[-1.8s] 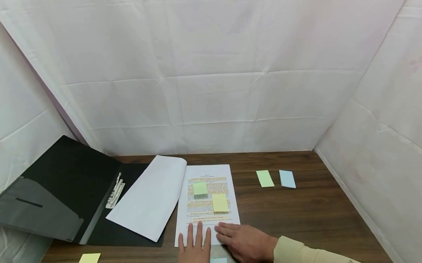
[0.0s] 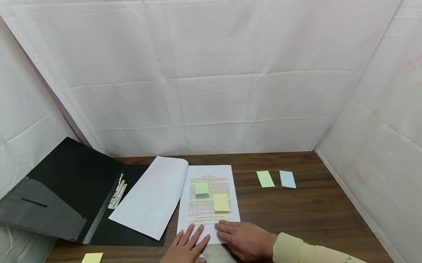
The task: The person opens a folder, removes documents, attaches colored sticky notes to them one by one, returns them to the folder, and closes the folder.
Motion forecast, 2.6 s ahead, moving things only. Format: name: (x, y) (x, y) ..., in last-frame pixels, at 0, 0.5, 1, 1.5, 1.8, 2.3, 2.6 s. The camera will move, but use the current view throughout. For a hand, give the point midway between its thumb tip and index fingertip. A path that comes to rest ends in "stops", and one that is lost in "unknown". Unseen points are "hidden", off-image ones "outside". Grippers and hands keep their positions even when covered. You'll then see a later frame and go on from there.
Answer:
right hand: (220, 236) (220, 218) (235, 185) (259, 170) (260, 173) (261, 178) (262, 178)

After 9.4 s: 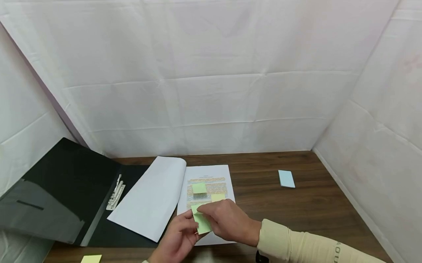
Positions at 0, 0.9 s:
right hand: (204, 212) (207, 196)

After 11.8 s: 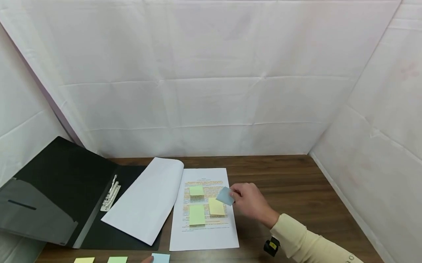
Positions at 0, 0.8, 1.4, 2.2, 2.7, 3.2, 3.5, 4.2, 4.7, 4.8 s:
blue sticky note: (226, 197) (230, 177) (217, 187) stops
right hand: (230, 193) (233, 175) (223, 188) (225, 191) (232, 190) (227, 225) stops

